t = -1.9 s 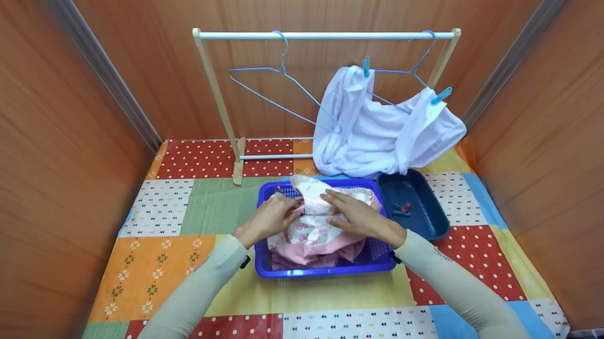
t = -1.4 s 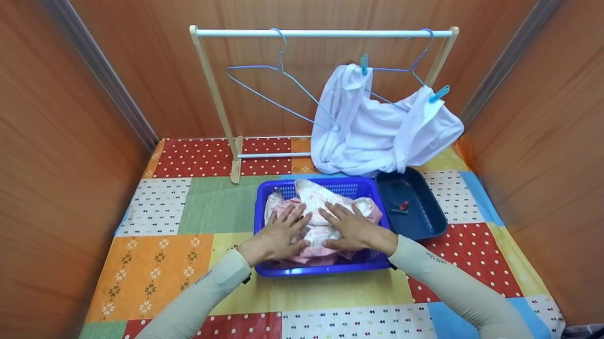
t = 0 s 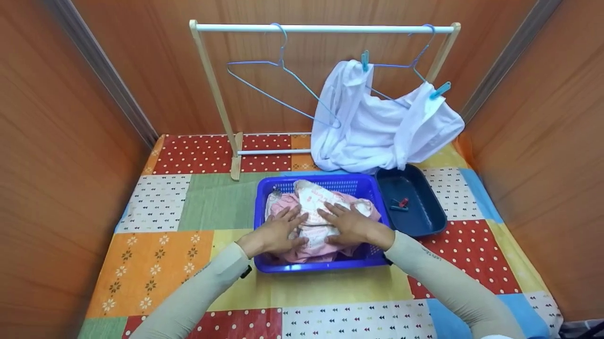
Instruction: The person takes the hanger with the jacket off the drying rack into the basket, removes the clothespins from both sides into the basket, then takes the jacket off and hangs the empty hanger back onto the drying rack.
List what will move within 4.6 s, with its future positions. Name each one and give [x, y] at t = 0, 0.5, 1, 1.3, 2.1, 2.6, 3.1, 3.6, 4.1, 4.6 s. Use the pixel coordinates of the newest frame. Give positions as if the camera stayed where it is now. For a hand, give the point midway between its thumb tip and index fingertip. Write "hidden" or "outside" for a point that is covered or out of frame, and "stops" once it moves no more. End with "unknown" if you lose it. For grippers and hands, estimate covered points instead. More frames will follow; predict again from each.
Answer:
blue wire hanger: [412, 70] [412, 70] [412, 70] [412, 70] [412, 70] [412, 69] [411, 70] [407, 71] [406, 68] [405, 60]
turquoise clothespin: [365, 60] [365, 60] [365, 60] [365, 60] [365, 60] [365, 60] [364, 60] [363, 59] [361, 56] [359, 44]
left hand: [303, 226] [273, 216] [246, 220] [248, 223] stops
right hand: [316, 224] [331, 203] [348, 180] [371, 159] [430, 113] [433, 102] [430, 105] [428, 109] [429, 107] [429, 102]

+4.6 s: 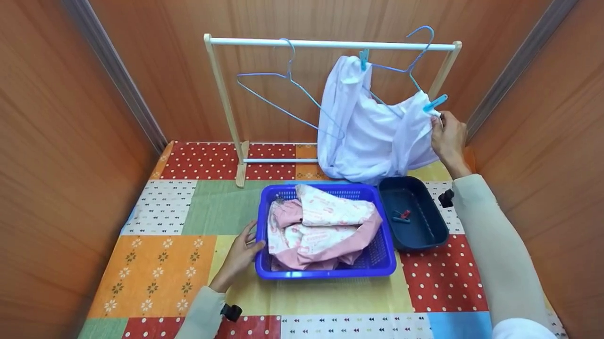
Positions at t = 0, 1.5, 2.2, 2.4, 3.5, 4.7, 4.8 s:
white jacket: [376, 129] [378, 136] [383, 157] [383, 162] [377, 173] [345, 170] [341, 170]
blue wire hanger: [408, 75] [419, 91] [430, 120] [433, 129] [409, 158] [361, 162] [358, 162]
turquoise clothespin: [435, 103] [453, 122] [460, 152] [464, 160] [443, 182] [401, 177] [399, 176]
turquoise clothespin: [363, 59] [367, 71] [379, 99] [383, 106] [359, 143] [305, 155] [301, 157]
right hand: [431, 116] [447, 135] [455, 164] [457, 171] [439, 193] [400, 186] [397, 186]

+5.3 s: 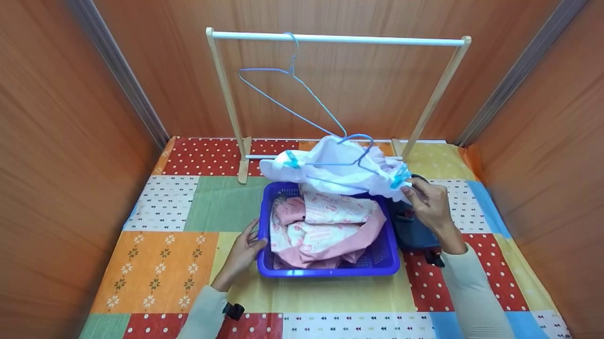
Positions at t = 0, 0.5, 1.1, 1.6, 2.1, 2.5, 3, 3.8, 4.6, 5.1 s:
white jacket: [336, 169] [326, 178] [324, 191] [323, 197] stops
blue wire hanger: [356, 166] [351, 179] [335, 195] [331, 206] [330, 214] [331, 217] stops
turquoise clothespin: [400, 178] [398, 184] [380, 195] [372, 205] [369, 215] [370, 219] [370, 220] stops
turquoise clothespin: [292, 160] [276, 179] [274, 204] [273, 218] [274, 224] [275, 227] stops
left hand: [257, 229] [258, 229] [258, 231] [261, 237] [258, 241] [231, 235] [257, 230] [266, 234] stops
right hand: [399, 186] [393, 194] [380, 203] [373, 214] [369, 224] [370, 228] [371, 229] [370, 220] stops

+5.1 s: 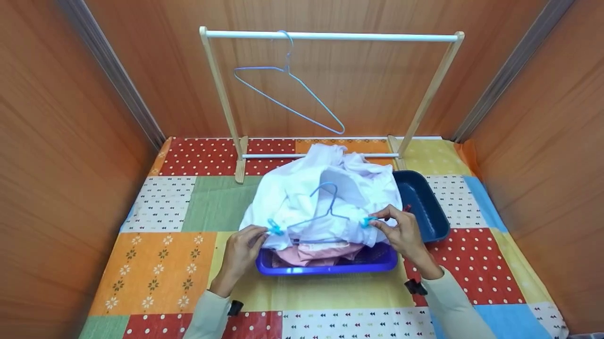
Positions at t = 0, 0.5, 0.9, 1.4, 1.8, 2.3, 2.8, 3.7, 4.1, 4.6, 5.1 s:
turquoise clothespin: [368, 221] [397, 204] [418, 197] [419, 207] [408, 222] stops
right hand: [369, 221] [394, 203] [412, 195] [414, 204] [415, 206] [403, 195] [365, 204] [285, 224] [268, 226] [263, 228] [265, 231]

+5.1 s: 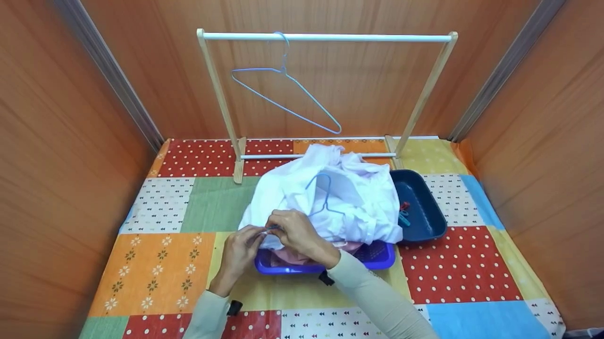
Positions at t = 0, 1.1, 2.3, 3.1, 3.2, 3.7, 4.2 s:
turquoise clothespin: hidden [288, 218] [398, 193] [412, 198] [412, 199] [415, 206] [415, 222]
right hand: [263, 230] [279, 221] [390, 191] [406, 196] [407, 198] [410, 204] [408, 199]

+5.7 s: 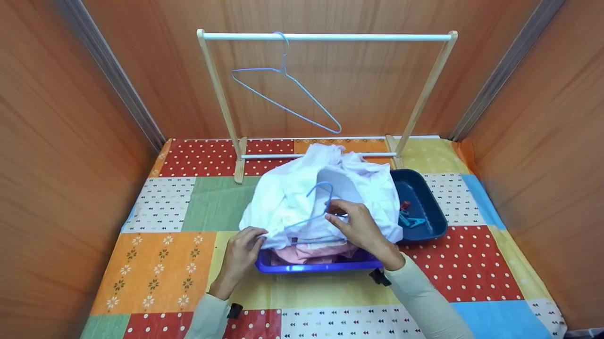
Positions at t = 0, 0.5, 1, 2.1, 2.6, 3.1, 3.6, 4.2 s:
blue wire hanger: [324, 214] [325, 216] [332, 217] [346, 211] [347, 208] [345, 204] [336, 206] [326, 196]
right hand: [321, 213] [319, 216] [330, 216] [347, 210] [351, 206] [352, 201] [342, 203] [332, 195]

